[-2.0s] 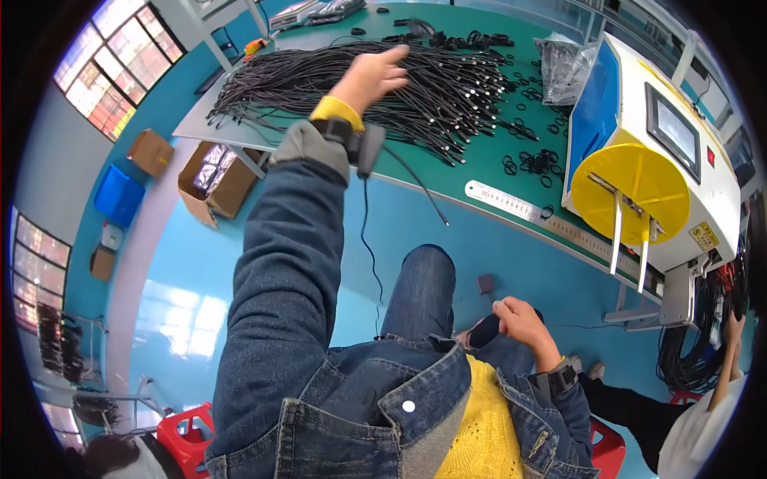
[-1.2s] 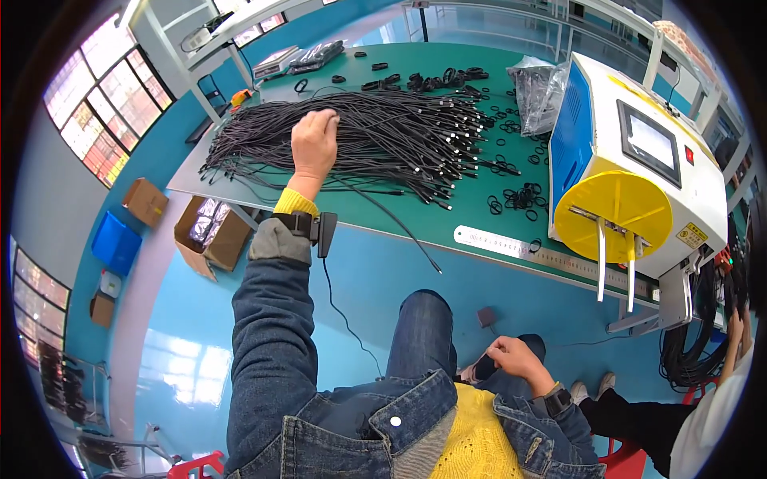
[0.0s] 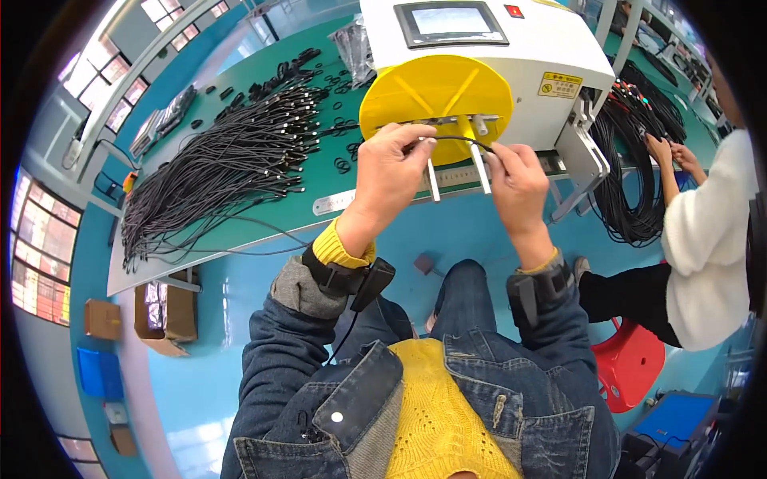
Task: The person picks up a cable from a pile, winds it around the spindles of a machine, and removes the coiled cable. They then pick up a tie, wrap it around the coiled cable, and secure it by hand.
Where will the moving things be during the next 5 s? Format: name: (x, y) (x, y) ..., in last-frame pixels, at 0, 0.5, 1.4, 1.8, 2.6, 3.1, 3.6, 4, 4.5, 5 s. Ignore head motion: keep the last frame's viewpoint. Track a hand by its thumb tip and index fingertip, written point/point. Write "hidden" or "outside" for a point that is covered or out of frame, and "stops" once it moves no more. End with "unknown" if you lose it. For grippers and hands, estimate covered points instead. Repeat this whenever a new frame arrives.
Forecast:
black cable: (413, 141) (418, 134) (443, 153) (453, 158) (458, 153) (464, 156) (460, 153) (464, 161) (463, 162) (455, 159)
left hand: (432, 146)/(434, 137) (423, 139)/(423, 132) (419, 172)/(416, 153) (429, 183)/(433, 152) (449, 186)/(458, 176) (451, 172)/(455, 160) (449, 163)/(454, 123) (455, 181)/(453, 129) (452, 187)/(441, 160) (454, 169)/(432, 144)
right hand: (491, 155)/(495, 145) (489, 156)/(493, 154) (478, 251)/(477, 251) (479, 249)/(479, 250) (463, 172)/(457, 183) (468, 176)/(482, 153) (465, 168)/(488, 135) (455, 173)/(484, 124) (462, 171)/(476, 151) (457, 168)/(477, 151)

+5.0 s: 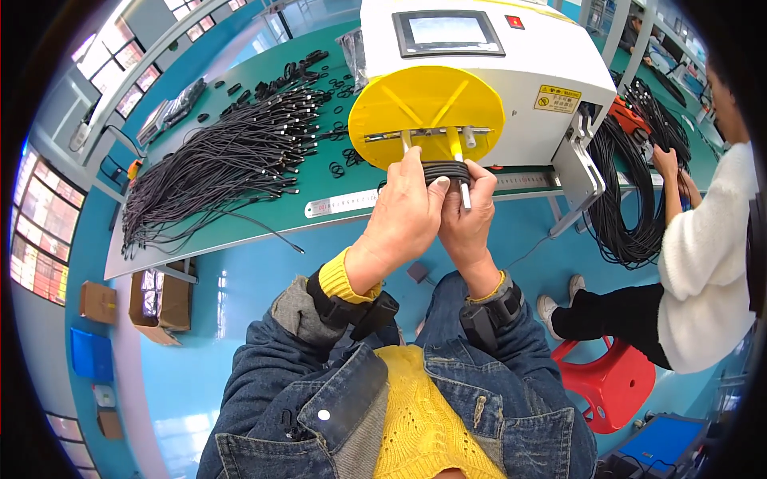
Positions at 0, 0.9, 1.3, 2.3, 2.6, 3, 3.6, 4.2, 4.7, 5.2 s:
black cable: (443, 171) (460, 190) (451, 250) (385, 273) (380, 274) (384, 276) (378, 280) (379, 295) (356, 294) (320, 225)
small black loop tie: hidden (382, 189) (382, 189) (382, 189) (382, 189) (382, 189) (382, 189) (382, 189) (382, 189) (362, 187)
left hand: (440, 181)/(421, 156) (447, 204)/(434, 199) (438, 262)/(427, 250) (379, 290)/(366, 287) (379, 290)/(366, 286) (382, 293)/(372, 287) (376, 294)/(372, 284) (389, 322)/(388, 320) (372, 310)/(365, 314) (341, 225)/(340, 235)
right hand: (446, 181)/(467, 164) (457, 193)/(468, 189) (450, 247)/(459, 240) (389, 277)/(391, 264) (386, 271)/(387, 262) (391, 271)/(391, 262) (384, 278)/(383, 276) (381, 295)/(378, 285) (364, 295)/(358, 280) (374, 189)/(374, 186)

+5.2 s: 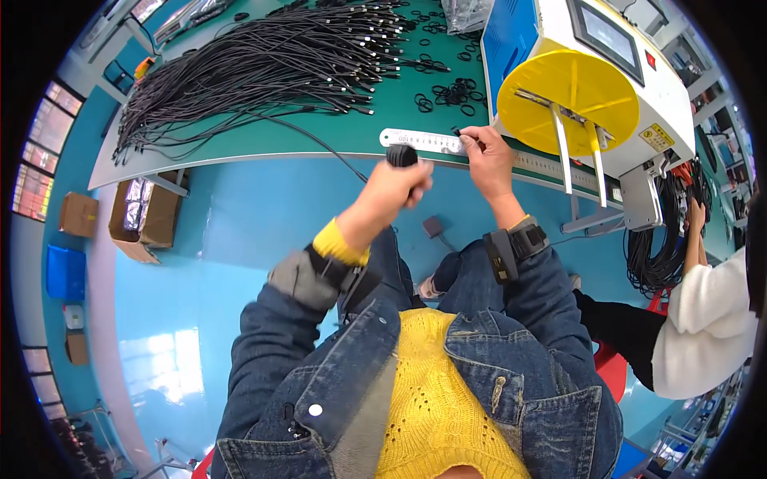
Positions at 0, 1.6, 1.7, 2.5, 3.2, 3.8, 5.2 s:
black cable: (401, 159) (419, 157) (417, 162) (457, 238) (443, 246) (438, 242) hidden
small black loop tie: (459, 133) (458, 177) (458, 181) hidden hidden hidden hidden
left hand: (429, 166)/(423, 177) (445, 179)/(440, 167) (445, 185)/(439, 175) (452, 270)/(453, 260) (453, 286)/(456, 257) (449, 252)/(455, 247) (246, 127)/(245, 121)
right hand: (463, 138)/(464, 135) (463, 175)/(451, 182) (462, 179)/(450, 186) (455, 250)/(445, 213) (443, 213)/(456, 219) (442, 210)/(450, 224) (457, 272)/(458, 281)

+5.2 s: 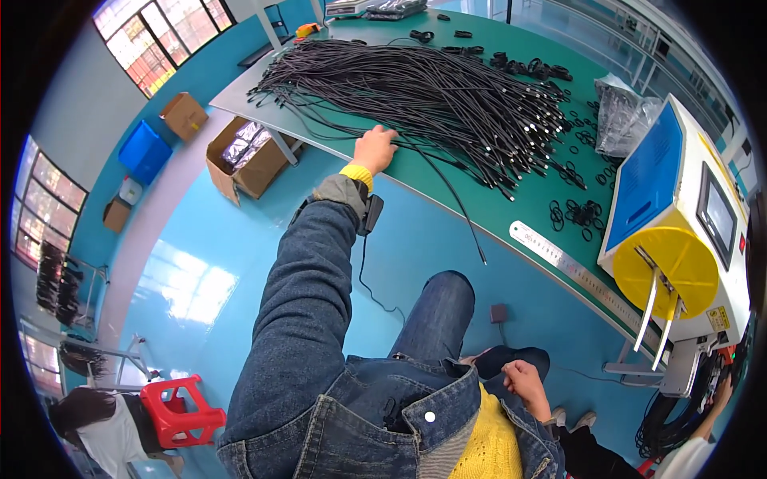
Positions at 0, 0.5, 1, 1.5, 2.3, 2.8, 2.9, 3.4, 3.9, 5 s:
black cable: (386, 140) (416, 116) (501, 280) (531, 301) (644, 275) (645, 275) (644, 273) (655, 290) (657, 315) (653, 316)
left hand: (393, 145)/(393, 138) (423, 112)/(423, 108) (487, 265)/(499, 258) (529, 306)/(534, 301) (643, 277)/(647, 272) (640, 275)/(645, 268) (639, 276)/(644, 269) (640, 283)/(649, 274) (632, 315)/(649, 304) (641, 325)/(665, 289)
right hand: (507, 365)/(503, 373) (509, 363)/(504, 369) (551, 355)/(578, 329) (564, 393)/(575, 373) (662, 310)/(666, 309) (641, 334)/(641, 332) (621, 352)/(620, 350) (568, 384)/(566, 384) (560, 384)/(556, 385) (637, 333)/(668, 310)

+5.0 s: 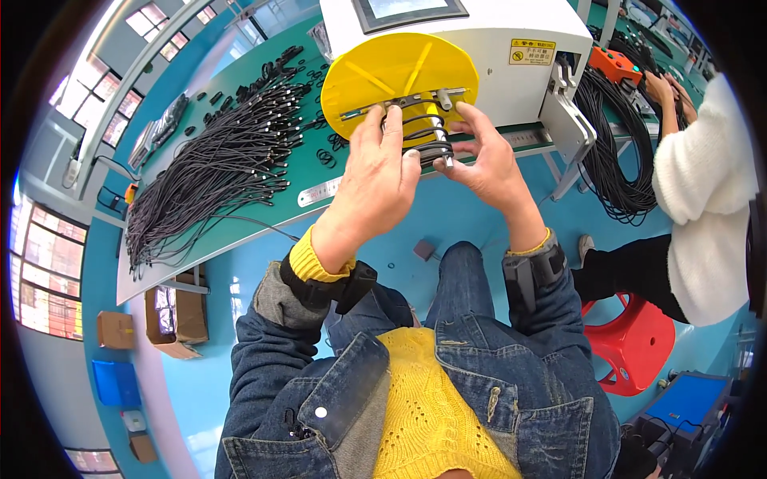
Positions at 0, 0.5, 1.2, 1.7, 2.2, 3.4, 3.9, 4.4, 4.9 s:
black cable: (425, 134) (432, 145) (443, 148) (435, 220) (392, 273) (379, 297) (326, 271) (301, 249) (337, 257)
small black loop tie: hidden hidden hidden hidden hidden hidden (347, 185) (325, 205) (380, 252)
left hand: (409, 155)/(390, 109) (418, 158)/(405, 122) (422, 165)/(417, 151) (431, 237)/(417, 229) (401, 251)/(411, 272) (391, 302)/(396, 312) (341, 274)/(342, 271) (318, 246)/(319, 241) (355, 256)/(357, 253)
right hand: (437, 159)/(454, 111) (433, 168)/(440, 116) (436, 157)/(448, 133) (437, 217)/(440, 202) (399, 251)/(406, 244) (385, 284)/(380, 281) (337, 199)/(338, 187) (328, 200)/(329, 207) (383, 244)/(379, 248)

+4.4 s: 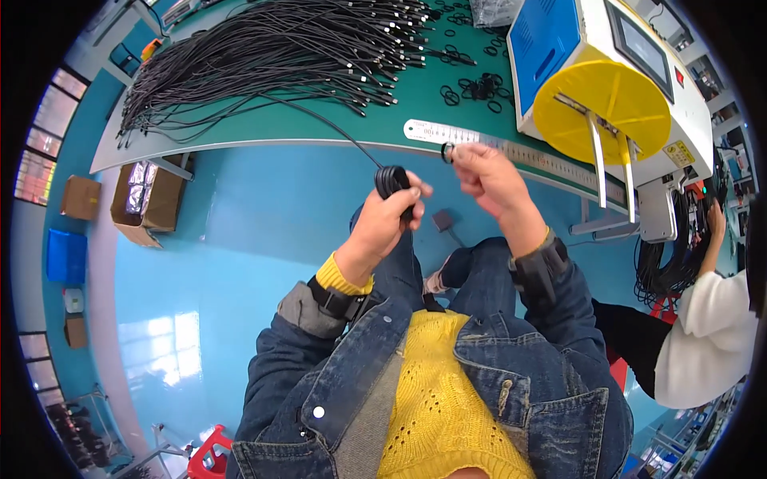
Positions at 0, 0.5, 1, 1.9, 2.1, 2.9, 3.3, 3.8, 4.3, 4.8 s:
black cable: (393, 187) (425, 212) (450, 217) (467, 260) (456, 250) (457, 272) (457, 261) (451, 261) (453, 251) (456, 268)
small black loop tie: (448, 152) (493, 236) (482, 242) hidden hidden hidden hidden hidden hidden hidden
left hand: (419, 194)/(420, 188) (447, 222)/(448, 218) (469, 231)/(469, 223) (473, 285)/(480, 268) (462, 248)/(480, 246) (459, 261)/(484, 268) (464, 238)/(475, 265) (468, 232)/(463, 266) (458, 281)/(451, 275) (463, 281)/(458, 267)
right hand: (457, 149)/(449, 156) (502, 230)/(493, 231) (496, 249)/(485, 248) (468, 279)/(465, 260) (491, 247)/(485, 244) (474, 247)/(475, 238) (473, 245)/(478, 239) (465, 254)/(468, 248) (461, 252)/(461, 241) (457, 242)/(465, 250)

